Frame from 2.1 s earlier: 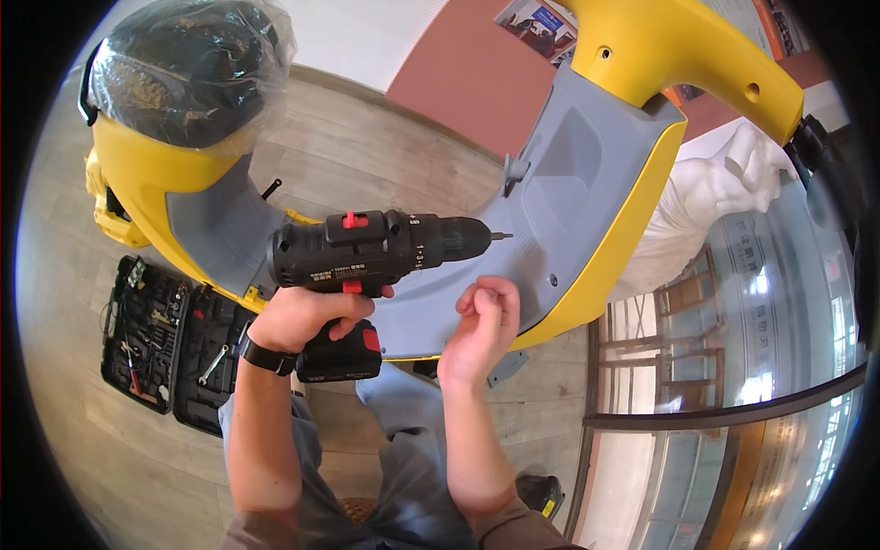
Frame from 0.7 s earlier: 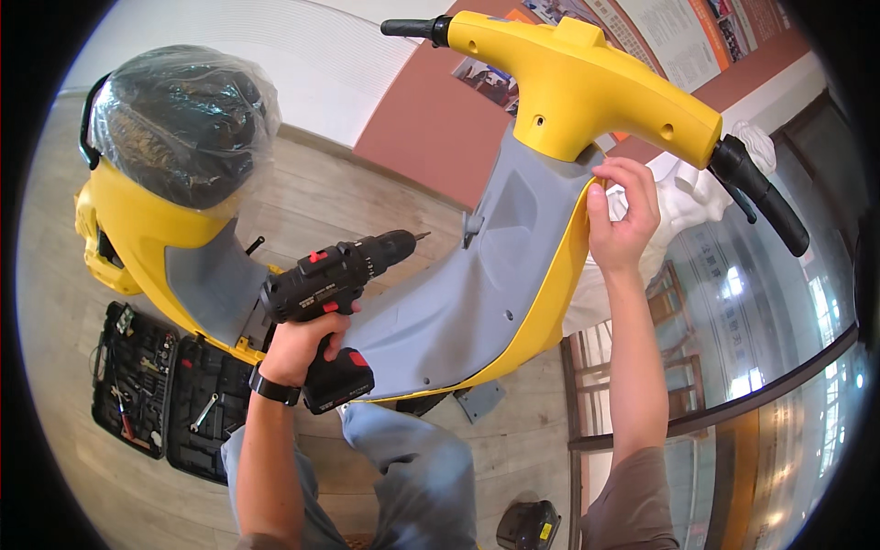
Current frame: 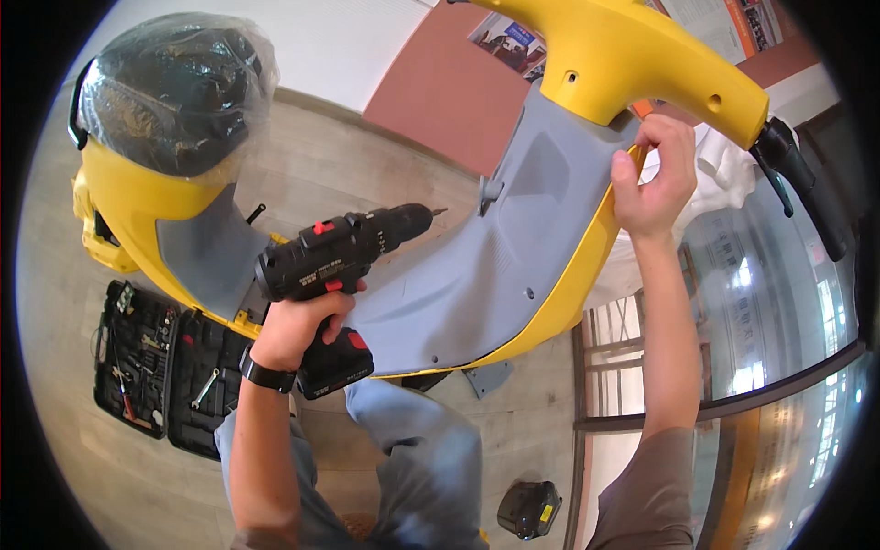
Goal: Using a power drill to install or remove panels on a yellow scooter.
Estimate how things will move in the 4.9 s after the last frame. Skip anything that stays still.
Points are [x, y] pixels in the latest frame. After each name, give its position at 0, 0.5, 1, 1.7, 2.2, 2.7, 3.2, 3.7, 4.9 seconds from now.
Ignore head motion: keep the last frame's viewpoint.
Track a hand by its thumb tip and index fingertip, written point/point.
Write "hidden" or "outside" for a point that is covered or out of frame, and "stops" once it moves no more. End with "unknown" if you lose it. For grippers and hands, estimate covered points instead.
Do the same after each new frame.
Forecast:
black and red cordless drill: [330, 257] [332, 261] [348, 261] [336, 250] [322, 250] [296, 251] [297, 254] [281, 248] [287, 262]
yellow scooter front fairing panel: [580, 272] [577, 284] [577, 284] [589, 281] [584, 287] [588, 289] [570, 294] [510, 280] [513, 268]
metal screwdriver bit: [439, 210] [447, 228] hidden hidden hidden hidden [372, 228] [358, 217] [361, 239]
left hand: [346, 301]/[358, 285] [344, 310]/[358, 297] [367, 302]/[371, 296] [359, 290]/[355, 286] [347, 290]/[344, 285] [318, 289]/[314, 291] [314, 293]/[318, 288] [293, 284]/[296, 279] [299, 299]/[301, 293]
right hand: [621, 153]/[637, 137] [648, 201]/[665, 191] [451, 392]/[451, 384] [463, 376]/[461, 364] [473, 374]/[466, 370] [479, 382]/[470, 381] [452, 392]/[451, 381] [374, 363]/[419, 348] [391, 376]/[420, 357]

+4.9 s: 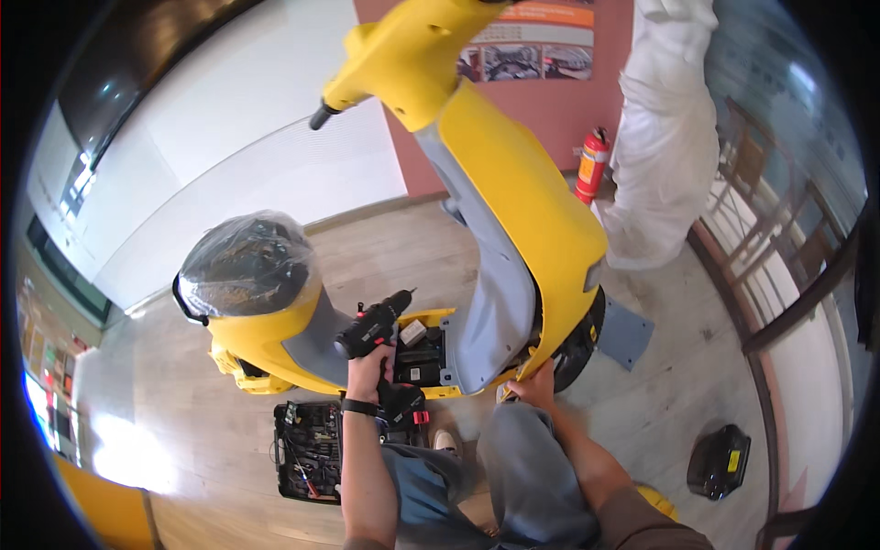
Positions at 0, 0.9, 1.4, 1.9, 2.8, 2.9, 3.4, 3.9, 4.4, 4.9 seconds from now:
black and red cordless drill: [371, 329] [379, 324] [396, 320] [425, 306] [402, 265] [389, 238] [378, 145] [367, 132] stops
yellow scooter front fairing panel: [557, 241] [577, 228] [568, 224] [551, 224] [524, 209] [523, 208] [518, 206] stops
metal screwdriver bit: [414, 290] [417, 284] [426, 278] [448, 229] [438, 174] [421, 143] hidden hidden hidden hidden
left hand: [390, 348]/[392, 345] [399, 343]/[400, 340] [414, 343]/[414, 338] [442, 331]/[441, 314] [414, 287]/[413, 271] [399, 266]/[405, 258] [392, 182]/[401, 171] [383, 172]/[393, 177] [392, 180]/[396, 181] [391, 177]/[385, 150]
right hand: [510, 381]/[531, 355] [520, 387]/[541, 357] [561, 314]/[590, 266] [477, 176]/[491, 82] [456, 158]/[510, 71] [451, 159]/[507, 71] [440, 159]/[502, 77] stops

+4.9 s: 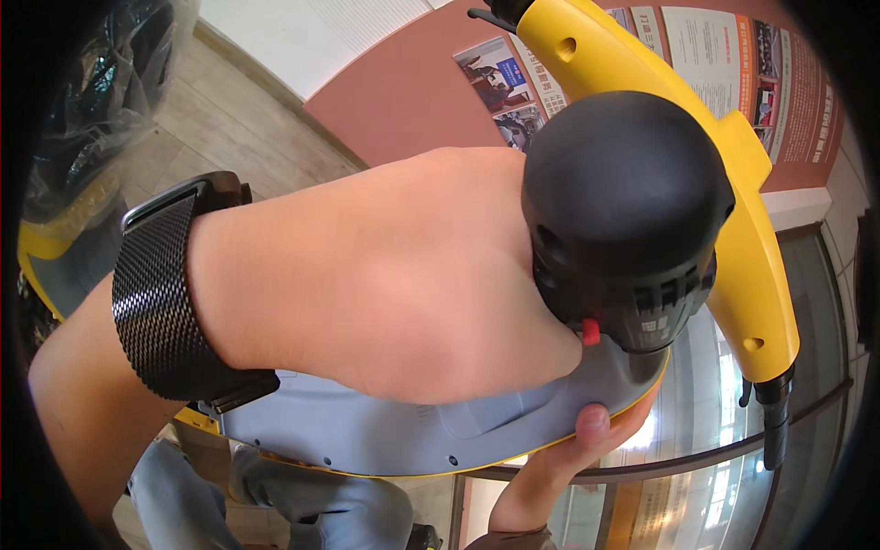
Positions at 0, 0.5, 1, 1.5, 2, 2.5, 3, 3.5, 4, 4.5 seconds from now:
black and red cordless drill: [626, 227] [572, 227] [567, 223] [590, 217] [622, 209] [695, 217] [666, 206] [603, 218] [559, 240] [339, 325]
yellow scooter front fairing panel: [539, 448] [540, 448] [541, 447] [541, 447] [540, 446] [540, 447] [536, 447] [532, 435] [495, 427] [495, 427]
left hand: [525, 331]/[587, 293] [515, 338]/[561, 296] [525, 338]/[543, 299] [522, 332]/[583, 285] [516, 305]/[570, 280] [535, 282]/[555, 257] [507, 292]/[531, 262] [522, 332]/[581, 272] [506, 342]/[550, 293] [334, 433]/[352, 368]

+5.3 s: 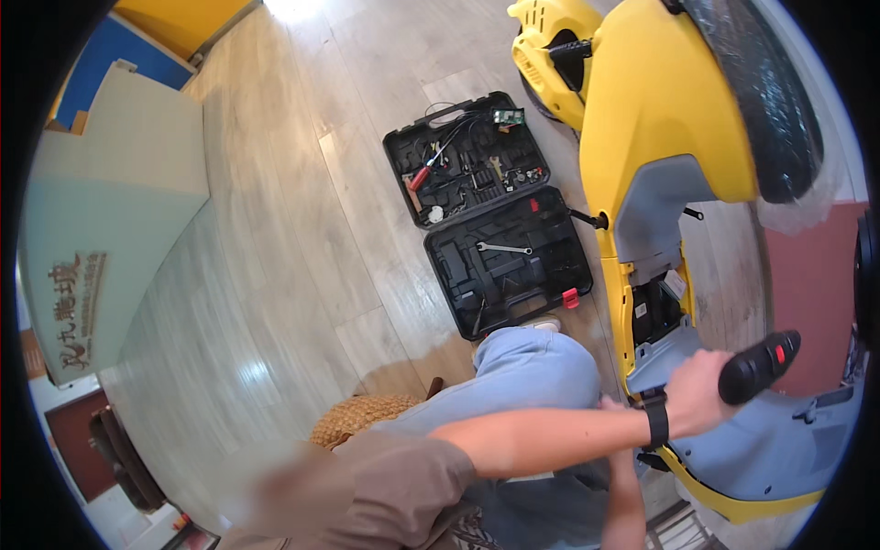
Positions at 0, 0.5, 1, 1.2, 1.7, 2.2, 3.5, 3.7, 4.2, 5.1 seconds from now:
black and red cordless drill: [758, 368] [741, 411] [721, 395] [728, 354] [733, 356] [746, 412] [752, 402] [753, 378] [756, 365] [766, 349]
yellow scooter front fairing panel: [743, 510] [743, 510] [743, 510] [743, 510] [763, 494] [763, 497] [757, 508] stops
metal screwdriver bit: hidden hidden hidden [779, 368] [777, 378] [771, 465] [775, 460] [783, 439] [790, 418] hidden
left hand: [736, 396]/[735, 378] [715, 428]/[720, 412] [698, 421]/[706, 391] [708, 386]/[716, 373] [714, 389]/[719, 382] [718, 439]/[727, 435] [725, 427]/[737, 425] [724, 408]/[735, 403] [726, 396]/[741, 390] [745, 370]/[742, 364]
right hand: [588, 400]/[593, 400] [523, 313]/[528, 311] [597, 465]/[615, 446] unknown

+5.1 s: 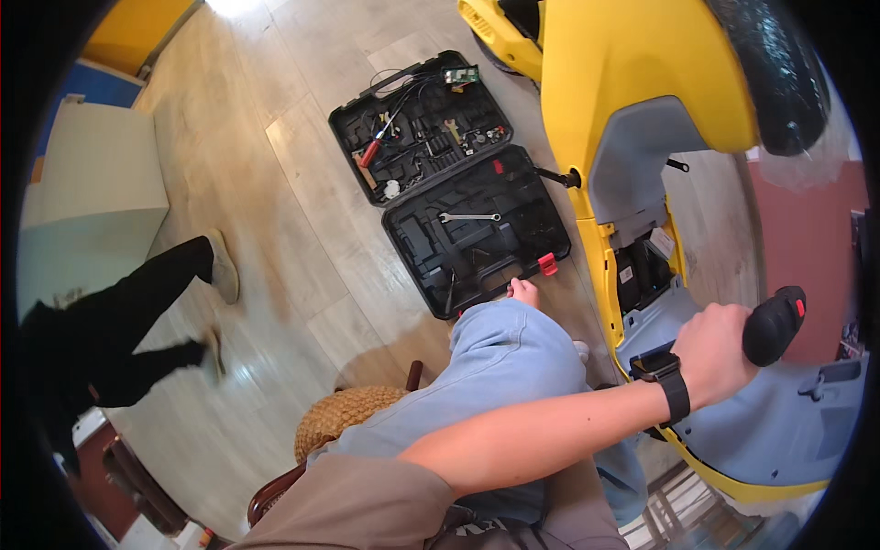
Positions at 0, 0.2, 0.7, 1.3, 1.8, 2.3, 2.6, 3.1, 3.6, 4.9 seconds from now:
black and red cordless drill: [774, 326] [777, 309] [713, 236] [695, 362] [685, 370] [734, 277] [747, 283] [741, 282] [741, 287] [757, 337]
yellow scooter front fairing panel: [749, 492] [749, 492] [759, 497] [746, 517] [744, 514] [764, 508] [761, 490] [766, 470] [768, 482] [766, 501]
left hand: [751, 350]/[747, 343] [754, 339]/[752, 326] [734, 289]/[734, 286] [772, 296]/[761, 294] [745, 315]/[742, 309] [738, 318]/[736, 311] [732, 323]/[732, 317] [721, 319]/[723, 312] [718, 324]/[721, 318] [737, 372]/[734, 356]
right hand: [550, 372]/[540, 372] [549, 378]/[540, 377] [652, 430]/[661, 428] [683, 465]/[709, 495] [679, 475]/[717, 489] [673, 478]/[711, 493] [681, 450]/[709, 483] [681, 432]/[706, 468] [677, 458]/[709, 475] [694, 477]/[706, 497]

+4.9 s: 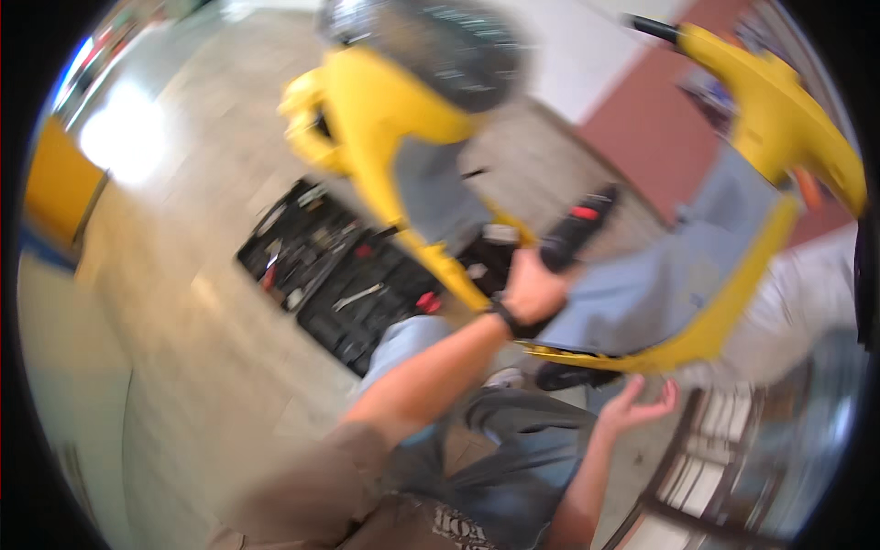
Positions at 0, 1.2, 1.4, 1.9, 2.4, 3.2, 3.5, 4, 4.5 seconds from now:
black and red cordless drill: [575, 231] [533, 306] [520, 308] [508, 305] [516, 297] [529, 289] [527, 291] [515, 295] [514, 299]
metal screwdriver bit: hidden [519, 214] [512, 216] [493, 211] [514, 254] [543, 252] [525, 253] [530, 254] [530, 262]
left hand: [577, 266]/[569, 260] [510, 217]/[546, 229] [504, 218]/[528, 233] [513, 225]/[516, 232] [531, 270]/[531, 269] [530, 267]/[543, 259] [511, 242]/[525, 240] [525, 261]/[535, 261] [525, 277]/[530, 252]
right hand: [641, 375]/[673, 382] [512, 320]/[543, 294] [510, 319]/[537, 292] [513, 320]/[520, 283] [509, 290]/[512, 276] [519, 283]/[533, 275] [529, 286]/[531, 276] [515, 286]/[519, 277] [510, 289]/[515, 280]

